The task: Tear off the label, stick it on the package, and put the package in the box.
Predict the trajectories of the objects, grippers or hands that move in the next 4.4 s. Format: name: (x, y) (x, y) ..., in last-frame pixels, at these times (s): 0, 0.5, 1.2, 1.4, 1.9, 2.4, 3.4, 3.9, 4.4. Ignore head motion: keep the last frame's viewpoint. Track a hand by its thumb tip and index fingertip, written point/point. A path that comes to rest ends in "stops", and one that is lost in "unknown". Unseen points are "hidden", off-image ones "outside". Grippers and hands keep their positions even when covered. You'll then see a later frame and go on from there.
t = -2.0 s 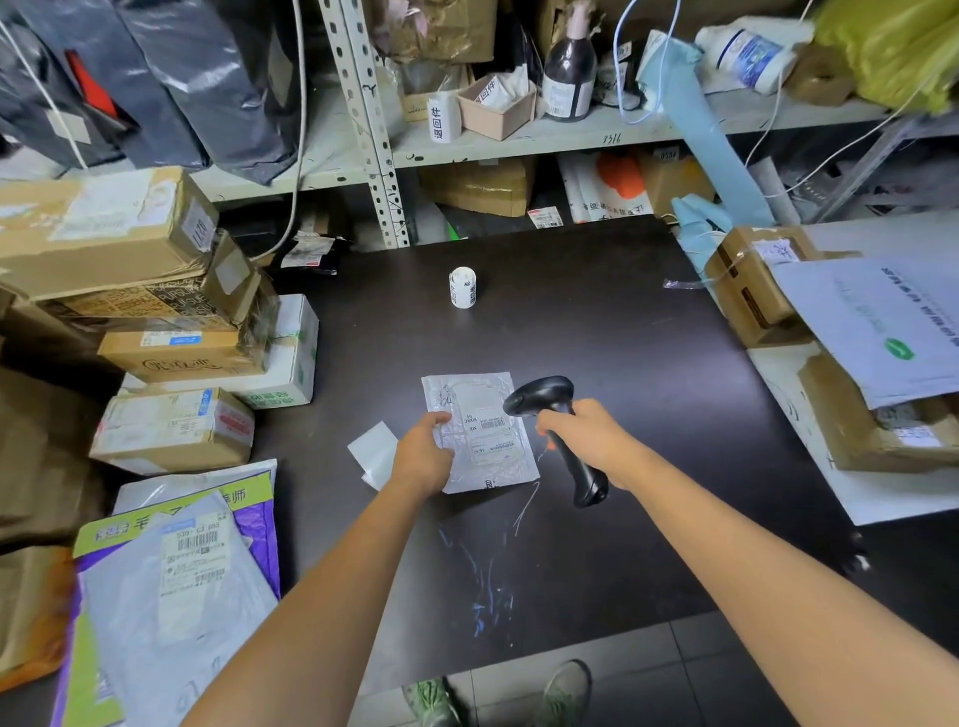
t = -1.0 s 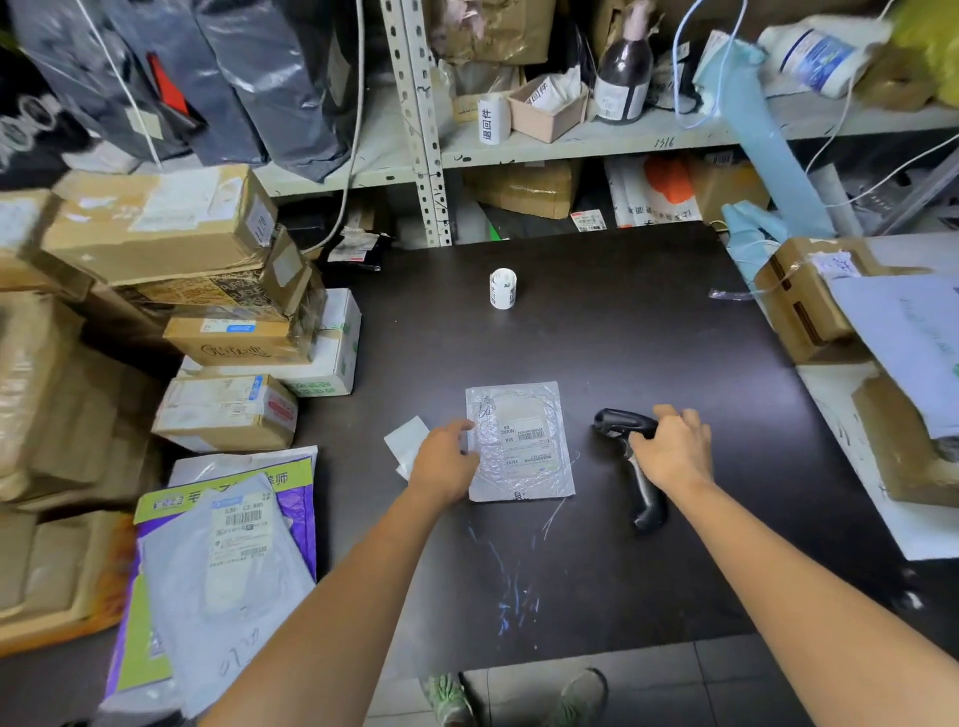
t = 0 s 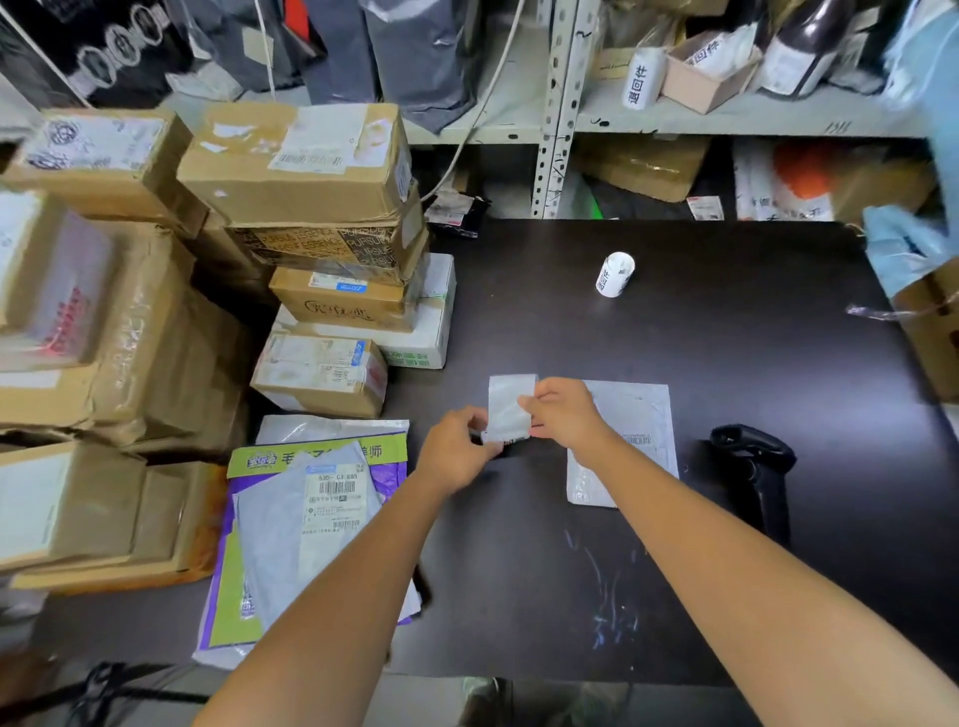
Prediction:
transparent package: (622, 442) (622, 442) (622, 442) (622, 442) (622, 442) (622, 442) (617, 443) (602, 445) (603, 444)
strip of return labels: (509, 409) (511, 388) (505, 382) (490, 385) (480, 383) (485, 352) (490, 431) stops
small return sticker: hidden (503, 404) (485, 429) (481, 421) (560, 357) (622, 406) (663, 431) (617, 411) (618, 411)
small return sticker: hidden hidden hidden hidden (477, 390) (480, 347) (465, 462) hidden hidden
left hand: (498, 447)/(488, 425) (485, 427)/(477, 429) (473, 424)/(481, 411) (472, 425)/(470, 411) (469, 391)/(458, 389) (509, 400)/(498, 363) (570, 452)/(570, 434) (568, 456)/(566, 427) (574, 451)/(567, 429)
right hand: (523, 402)/(535, 405) (534, 367)/(545, 367) (485, 403)/(480, 405) (485, 392)/(477, 398) (586, 346)/(573, 350) (637, 415)/(641, 418) (673, 429)/(670, 428) (620, 410)/(627, 411) (617, 411)/(643, 401)

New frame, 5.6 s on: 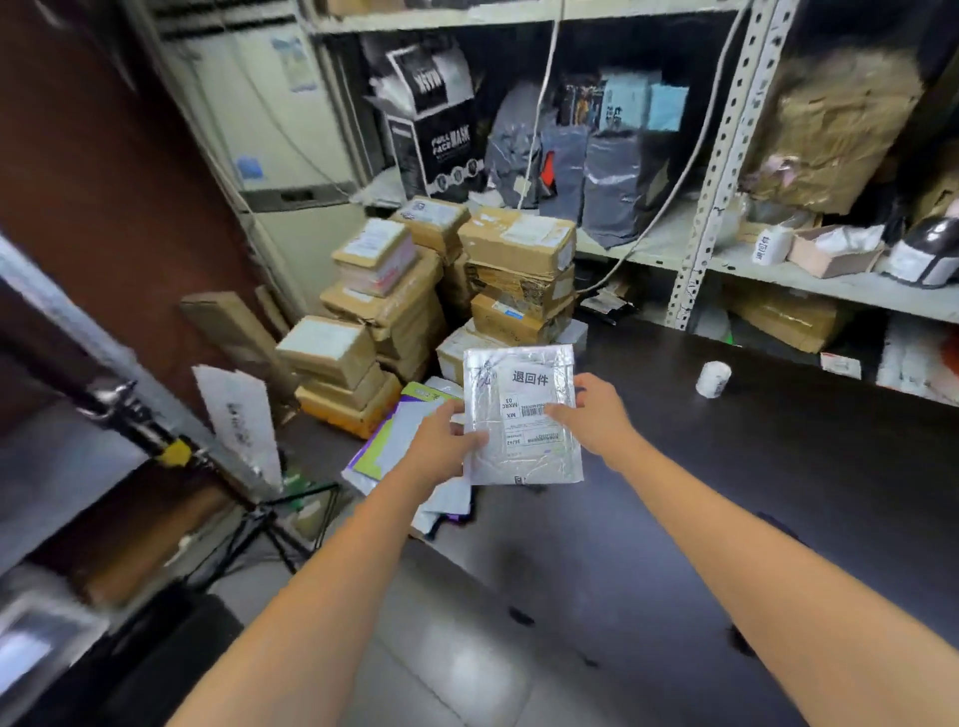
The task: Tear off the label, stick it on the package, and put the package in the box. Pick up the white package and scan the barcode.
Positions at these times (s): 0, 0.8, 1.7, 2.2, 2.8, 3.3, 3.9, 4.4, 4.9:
transparent package: (521, 415) outside outside outside outside outside outside hidden hidden
small return sticker: (529, 378) outside outside outside outside outside outside hidden hidden
left hand: (486, 437)/(479, 415) outside outside outside outside outside outside outside (294, 492)/(308, 468)
right hand: (548, 408)/(557, 392) outside outside outside outside outside outside outside/(50, 486) (394, 481)/(418, 466)

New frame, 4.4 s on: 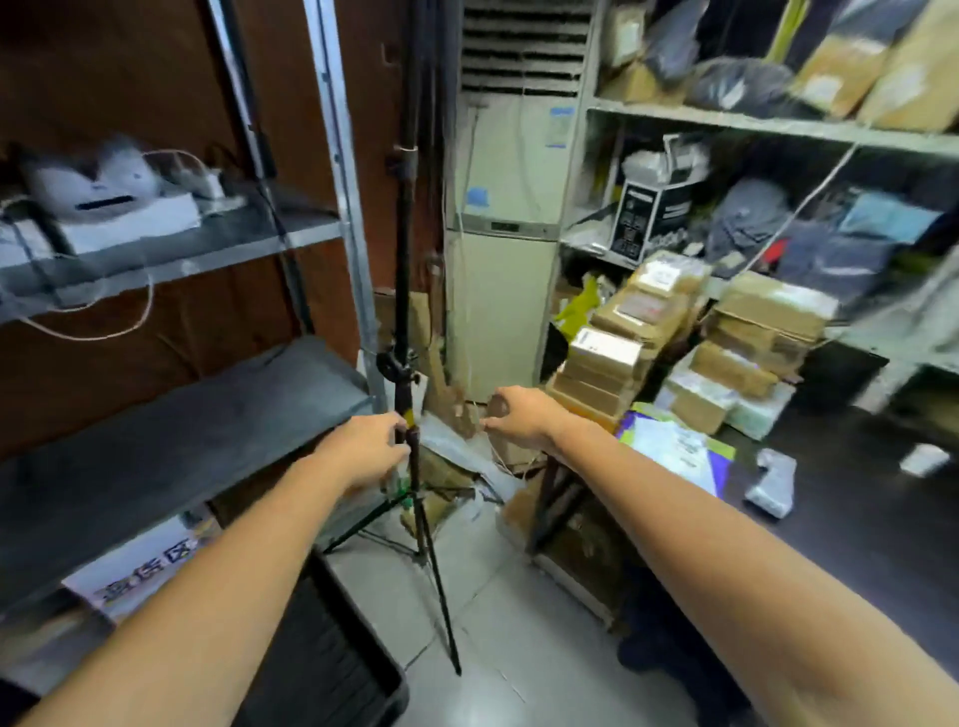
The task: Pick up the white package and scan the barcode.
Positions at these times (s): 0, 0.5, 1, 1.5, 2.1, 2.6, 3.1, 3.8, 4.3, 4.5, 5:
white package: (671, 453) (671, 453) (675, 465) (687, 454) (846, 461) (876, 542) (874, 551) (869, 556) (890, 559) (897, 560) (901, 560)
left hand: (410, 441)/(407, 426) (642, 461)/(634, 446) (648, 458)/(640, 443) (664, 444)/(666, 423) (806, 450)/(816, 429) (834, 512)/(845, 498) (837, 528)/(843, 512) (822, 524)/(834, 514) (845, 532)/(853, 518) (853, 534)/(861, 519) (857, 535)/(866, 522)
right hand: (480, 422)/(493, 408) (726, 471)/(733, 465) (693, 472)/(707, 458) (709, 461)/(717, 440) (881, 470)/(889, 441) (912, 556)/(919, 543) (938, 563)/(942, 557) outside outside outside outside

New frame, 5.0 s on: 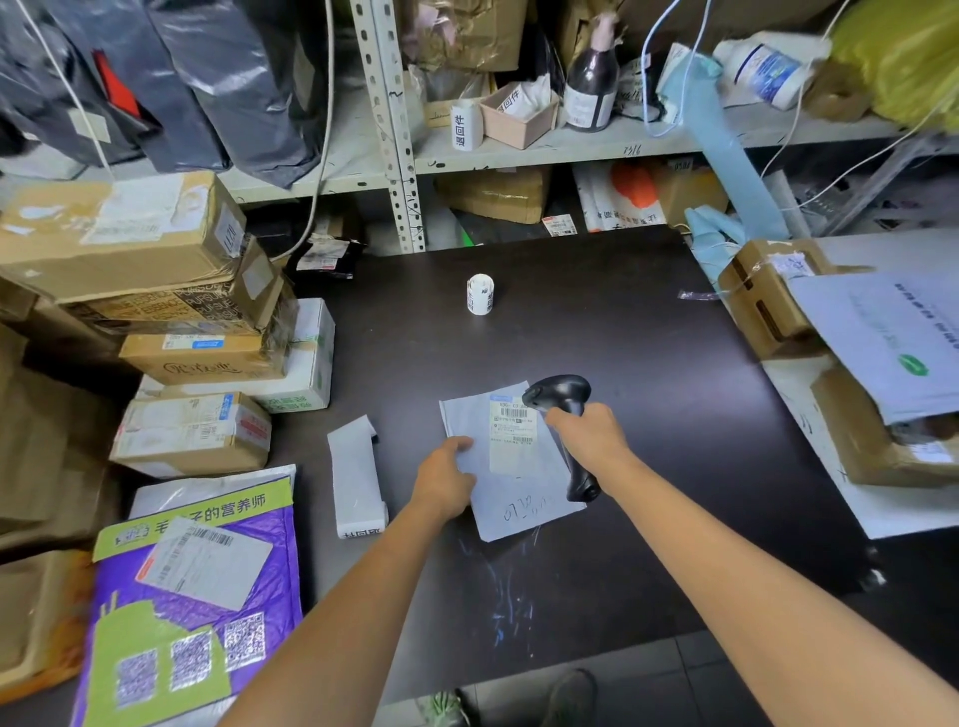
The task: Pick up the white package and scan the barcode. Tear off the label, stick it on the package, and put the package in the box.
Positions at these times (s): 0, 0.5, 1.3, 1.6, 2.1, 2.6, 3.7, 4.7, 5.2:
black barcode scanner: (571, 426) (606, 451) (622, 448) stops
strip of return labels: (357, 478) (357, 478) (357, 478) (357, 478) (352, 452) (371, 431) (328, 432) (342, 447) (342, 447)
white package: (509, 460) (496, 477) (493, 476) (493, 476) (493, 476) (493, 476) (493, 476) (502, 475) (495, 469)
small return sticker: (361, 531) (361, 531) (361, 531) (361, 531) (356, 485) (377, 446) (388, 410) (506, 480) (511, 485)
left hand: (463, 477)/(466, 442) (443, 490)/(449, 454) (367, 473)/(365, 450) (308, 515)/(303, 494) (350, 495)/(339, 467) (362, 476)/(352, 476) (309, 473)/(314, 455) (459, 497)/(445, 473) (448, 488)/(448, 470)
right hand: (554, 420)/(570, 429) (588, 454)/(603, 451) (523, 422)/(529, 417) (400, 481)/(420, 489) (374, 452)/(376, 453) (394, 418)/(395, 418) (409, 392)/(396, 394) (517, 481)/(522, 489) (513, 483)/(528, 491)

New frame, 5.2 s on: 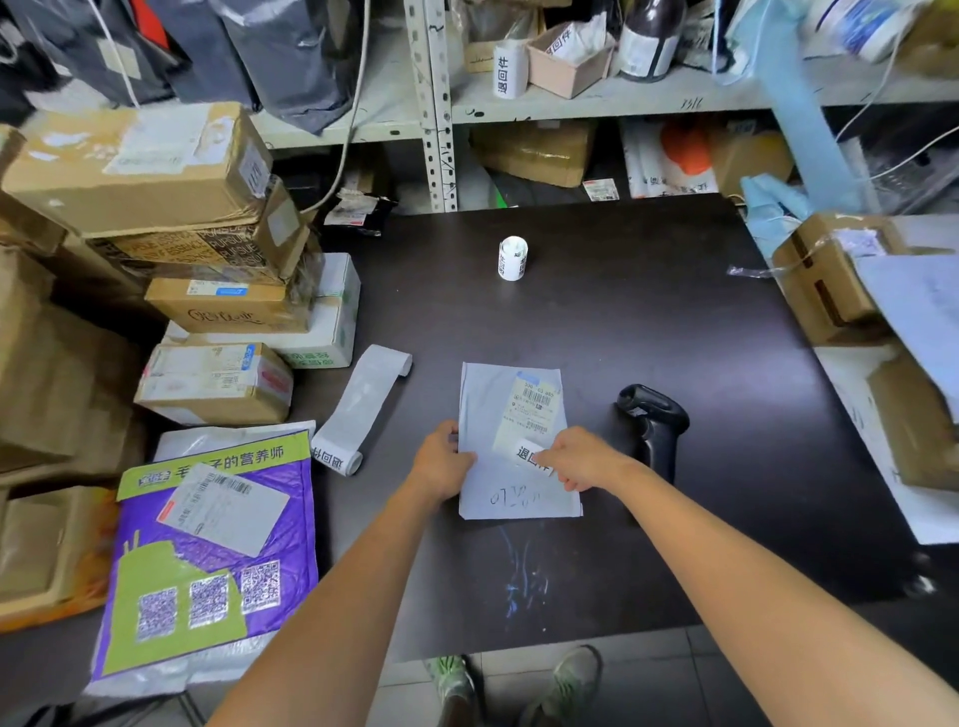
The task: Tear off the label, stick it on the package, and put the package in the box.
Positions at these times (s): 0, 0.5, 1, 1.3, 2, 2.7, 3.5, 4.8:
white package: (517, 441) (511, 438) (505, 426) (504, 404) (242, 587) hidden outside outside
small return sticker: (533, 457) (524, 451) (521, 441) (518, 416) (293, 547) hidden outside hidden
left hand: (468, 455)/(469, 438) (460, 453)/(462, 434) (452, 448)/(456, 427) (453, 429)/(455, 407) (181, 680)/(147, 645) unknown
right hand: (535, 455)/(551, 465) (525, 456)/(541, 449) (545, 431)/(572, 418) (512, 415)/(543, 398) (309, 531)/(310, 485) unknown

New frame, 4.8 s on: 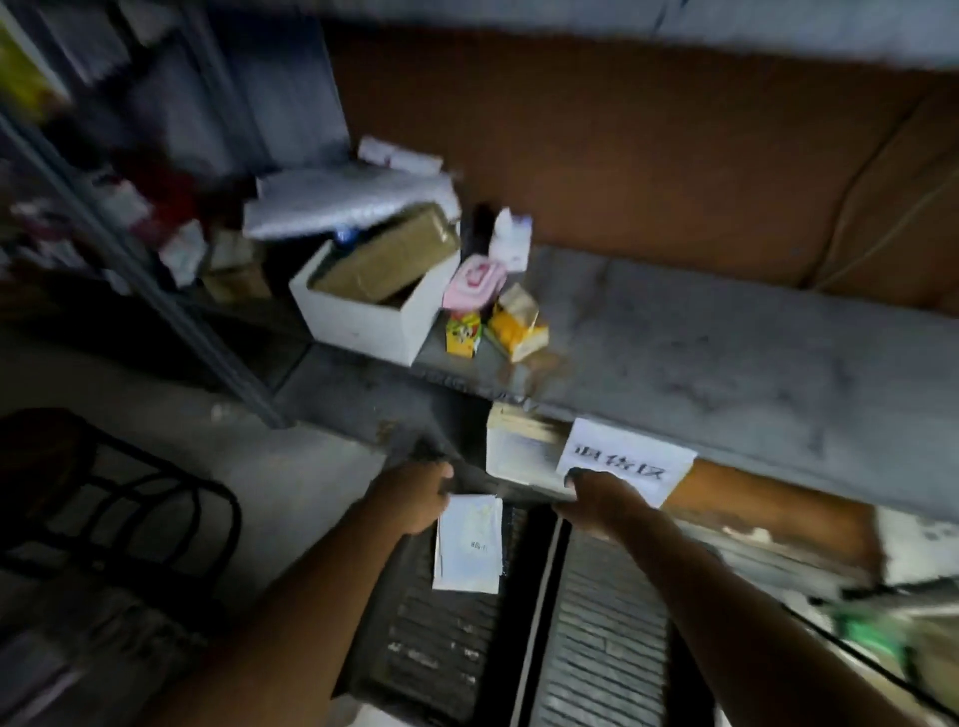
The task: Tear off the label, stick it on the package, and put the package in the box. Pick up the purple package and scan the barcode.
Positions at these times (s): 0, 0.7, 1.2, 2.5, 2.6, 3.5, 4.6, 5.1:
left hand: (449, 489)/(450, 471) outside unknown

